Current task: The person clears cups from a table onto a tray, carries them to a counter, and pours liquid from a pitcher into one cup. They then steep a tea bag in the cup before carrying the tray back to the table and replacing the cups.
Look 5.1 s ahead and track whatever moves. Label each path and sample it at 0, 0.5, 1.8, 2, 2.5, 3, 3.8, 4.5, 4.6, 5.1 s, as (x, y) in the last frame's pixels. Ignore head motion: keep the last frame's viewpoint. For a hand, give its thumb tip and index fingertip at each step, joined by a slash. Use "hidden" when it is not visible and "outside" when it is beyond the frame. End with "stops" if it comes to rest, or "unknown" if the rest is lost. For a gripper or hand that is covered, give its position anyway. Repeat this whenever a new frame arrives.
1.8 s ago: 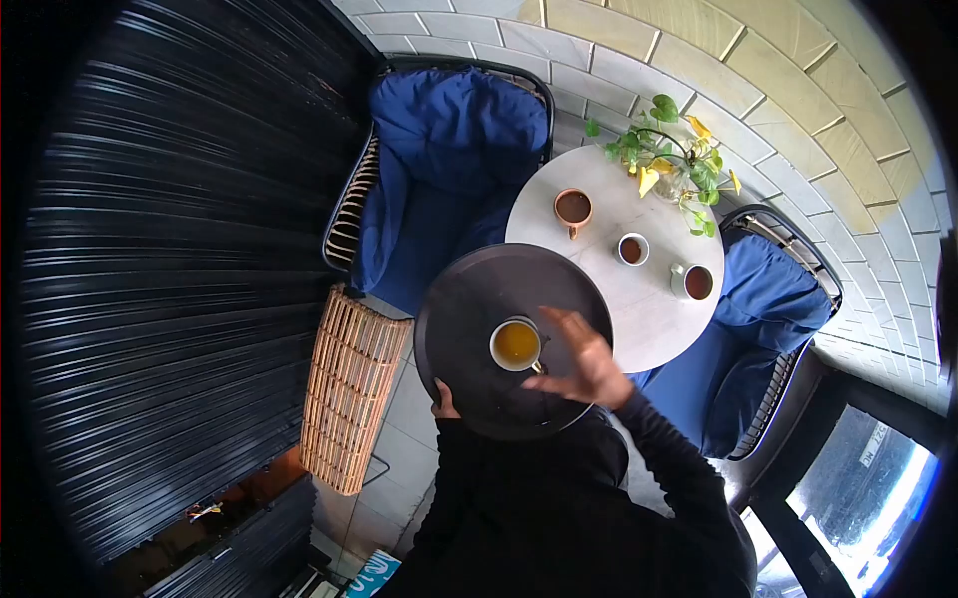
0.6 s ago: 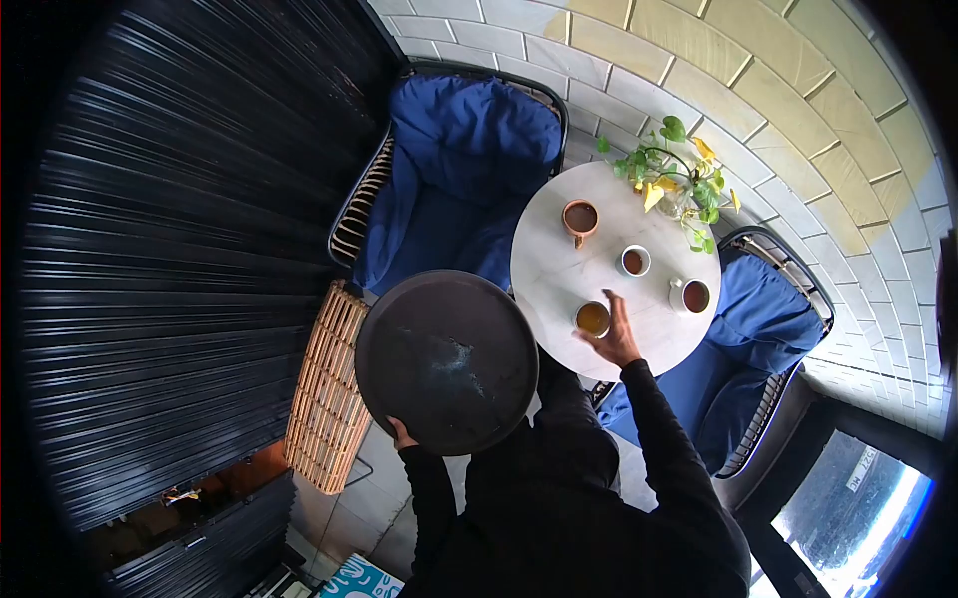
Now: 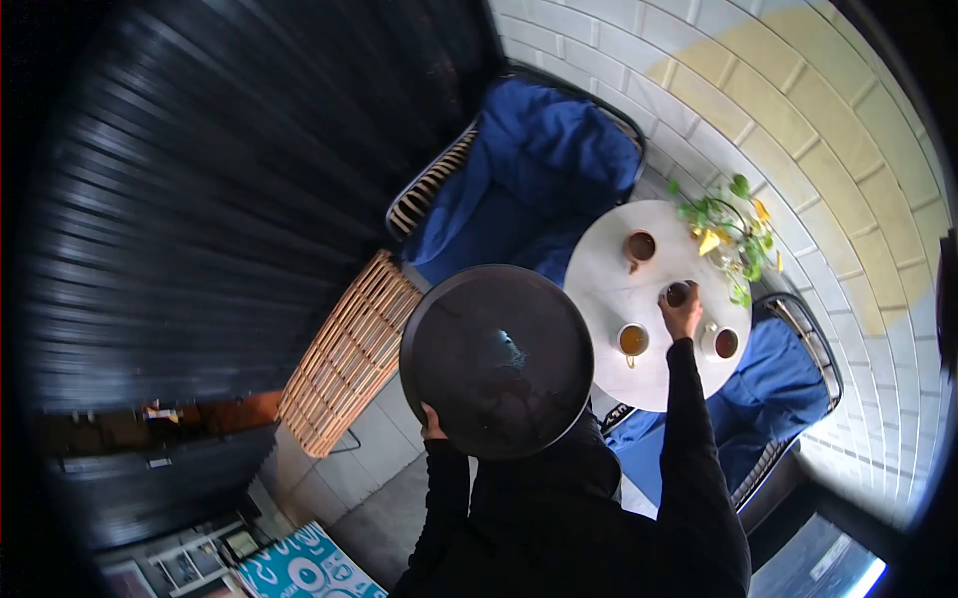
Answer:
round dark serving tray: (497, 360) (443, 428) outside outside outside outside outside outside outside outside
teal cup with white interior: (677, 295) (407, 460) outside outside outside outside outside outside outside outside
left hand: (419, 401)/(440, 393) (407, 482)/(415, 478) outside outside (614, 591)/(600, 583) (563, 584)/(553, 575) (580, 592)/(566, 589) outside outside outside
right hand: (661, 293)/(684, 277) (413, 465)/(397, 432) outside outside outside outside outside outside outside outside

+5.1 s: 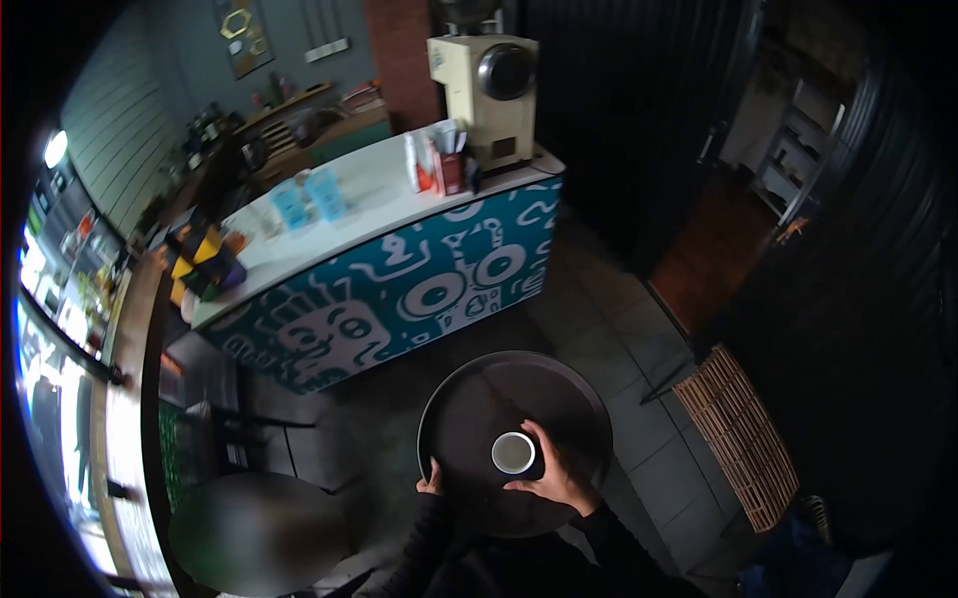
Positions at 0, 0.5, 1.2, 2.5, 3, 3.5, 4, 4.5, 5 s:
round dark serving tray: (515, 443) (633, 254) (688, 149) (602, 136) (598, 113) (576, 73) (524, 59) (474, 66) (410, 88)
teal cup with white interior: (515, 454) (590, 336) (590, 336) (590, 336) (605, 97) (574, 93) (527, 83) (475, 86) (425, 95)
left hand: (435, 456)/(443, 469) (533, 311)/(531, 323) (602, 216)/(601, 221) (550, 169)/(543, 174) (554, 154)/(555, 161) (546, 118)/(549, 125) (508, 110)/(517, 115) (472, 118)/(482, 122) (405, 136)/(412, 143)
right hand: (506, 482)/(529, 421) (684, 323)/(682, 329) (715, 206)/(710, 217) (641, 110)/(639, 98) (606, 101)/(603, 90) (573, 96)/(569, 88) (527, 87)/(521, 81) (477, 89)/(468, 85) (427, 98)/(421, 95)

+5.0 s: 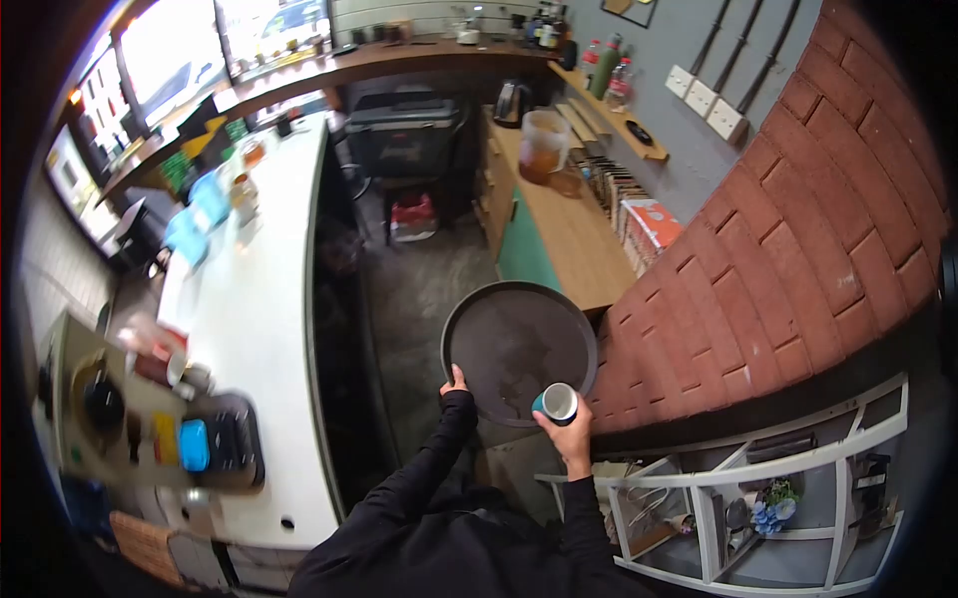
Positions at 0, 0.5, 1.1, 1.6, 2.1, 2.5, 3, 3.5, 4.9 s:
round dark serving tray: (518, 353) (552, 263) (582, 253) stops
teal cup with white interior: (557, 404) (568, 310) (539, 190) (346, 207) (252, 277) (222, 292) (207, 290) stops
cream mug with dark handle: (244, 199) (244, 199) (244, 199) (244, 199) (244, 199) (244, 199) (223, 229) (217, 240) (329, 145)
left hand: (455, 357)/(463, 374) (508, 253)/(509, 273) (520, 244)/(502, 245) (353, 201)/(323, 192) (257, 253)/(229, 262) (226, 269)/(202, 283) (215, 272)/(189, 291) (200, 334)/(191, 347) (341, 154)/(336, 143)
right hand: (539, 408)/(557, 390) (556, 290)/(575, 286) (523, 177)/(534, 167) (340, 194)/(331, 184) (258, 237)/(247, 229) (250, 206)/(250, 209) (233, 235)/(236, 242) (231, 245)/(234, 251) (391, 140)/(389, 142)

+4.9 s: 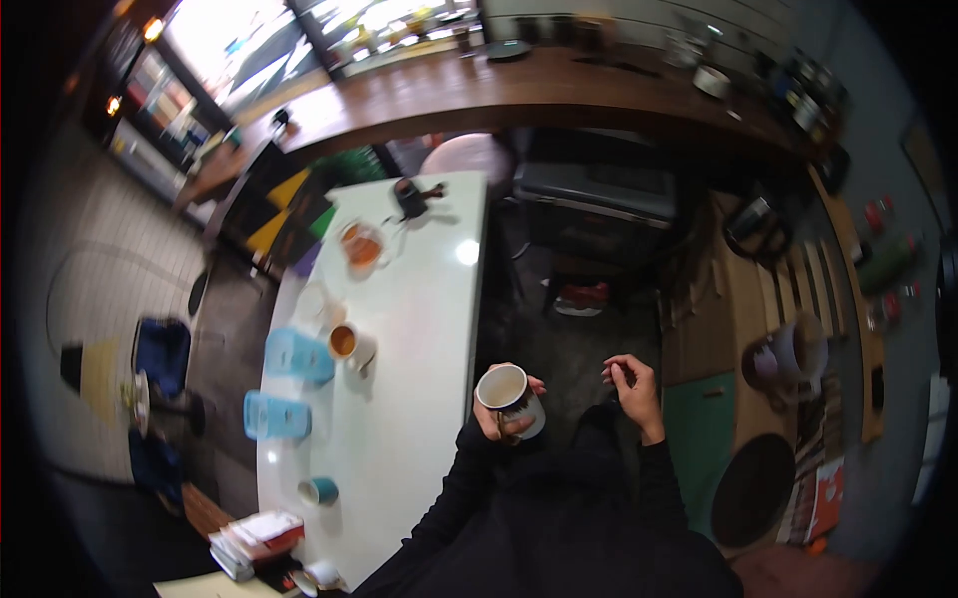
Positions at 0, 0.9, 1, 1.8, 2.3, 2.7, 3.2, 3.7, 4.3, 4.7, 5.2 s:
cream mug with dark handle: (507, 398) (761, 307) (767, 302) (759, 270) (749, 267) (749, 264) (747, 267) (748, 268) (776, 290) (791, 275) (763, 251)
translucent plastic pitcher: (784, 360) (784, 360) (784, 353) (785, 300) (779, 286) (783, 280) (789, 277) (792, 273) (804, 334) (796, 355) (802, 356)
left hand: (528, 415)/(518, 371) (758, 317)/(771, 294) (762, 311)/(777, 290) (751, 279)/(769, 262) (742, 275)/(759, 257) (747, 275)/(758, 258) (747, 279)/(757, 261) (750, 281)/(758, 262) (773, 305)/(786, 288) (795, 294)/(800, 276) (771, 271)/(772, 241)
right hand: (614, 362)/(608, 362) (815, 384)/(801, 390) (816, 379)/(803, 387) (812, 318)/(802, 333) (801, 303)/(795, 316) (803, 301)/(798, 314) (804, 303)/(800, 313) (806, 304)/(799, 315) (809, 389)/(801, 393) (799, 405)/(792, 411) (809, 406)/(800, 408)

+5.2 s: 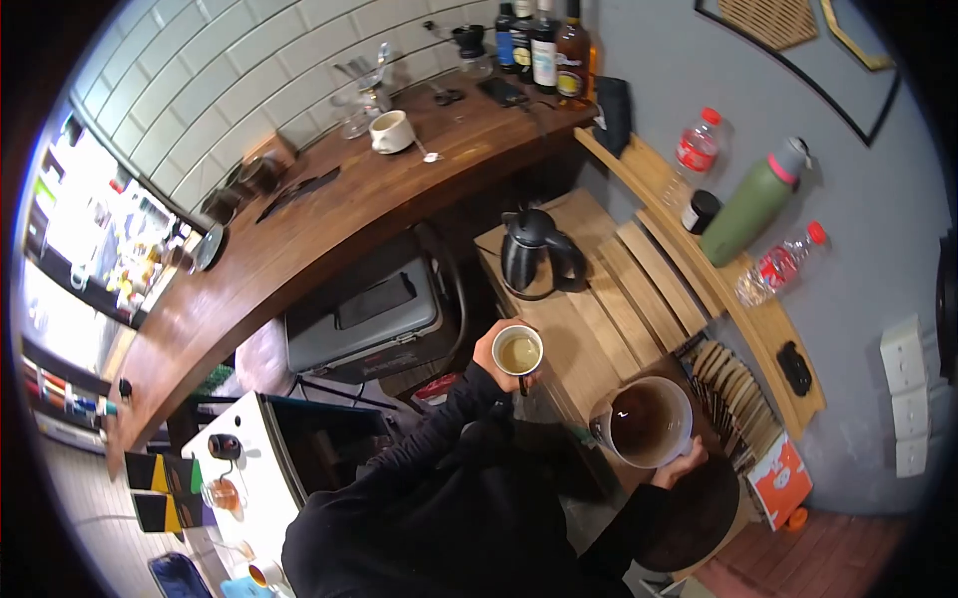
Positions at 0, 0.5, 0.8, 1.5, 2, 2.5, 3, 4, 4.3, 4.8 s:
cream mug with dark handle: (516, 351) (426, 303) (365, 256) (315, 211) (326, 191) (322, 198) stops
tea bag on a string: hidden (386, 124) (386, 124) (377, 123) (314, 103) (301, 185) (310, 188) stops
left hand: (540, 369)/(526, 326) (449, 318)/(434, 278) (383, 269)/(368, 231) (337, 214)/(317, 194) (348, 189)/(326, 172) (344, 194)/(319, 181) stops
right hand: (699, 434)/(691, 435) (725, 438)/(724, 433) (523, 220)/(529, 210) (386, 103)/(386, 109) (322, 84)/(322, 94) (305, 165)/(309, 172) (311, 171)/(317, 175) (306, 170)/(309, 177) stops

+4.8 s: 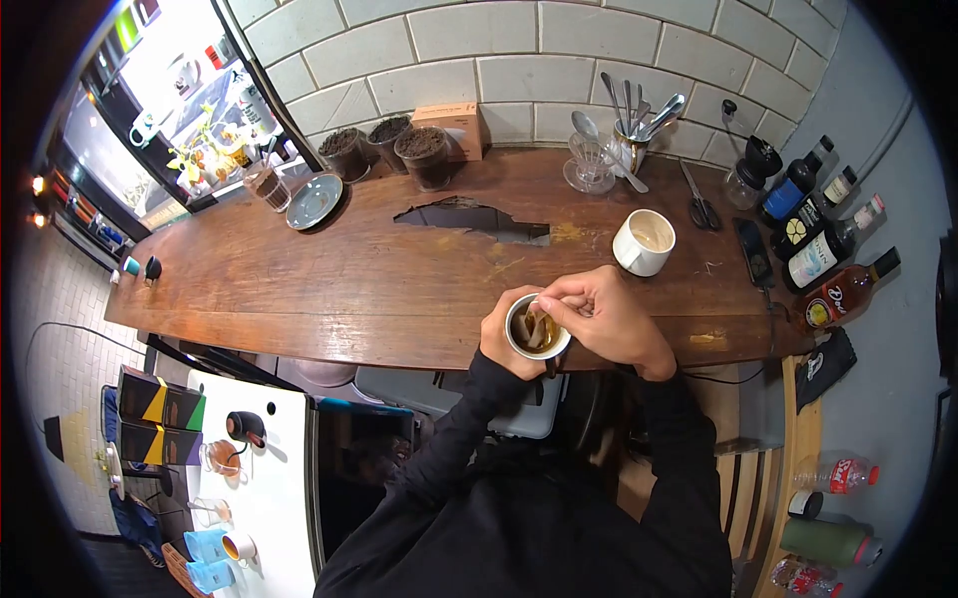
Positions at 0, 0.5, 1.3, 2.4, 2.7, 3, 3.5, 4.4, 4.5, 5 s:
cream mug with dark handle: (537, 327) (540, 323) (544, 315) (524, 321) (525, 358) (554, 449) outside outside outside outside
tea bag on a string: (534, 329) (532, 325) (562, 286) (648, 236) (650, 238) (650, 238) hidden hidden hidden hidden
right hand: (547, 298)/(540, 300) (555, 287)/(549, 289) (614, 234)/(607, 243) (691, 222)/(685, 225) (704, 297)/(714, 274) (580, 484)/(604, 437) outside outside outside outside

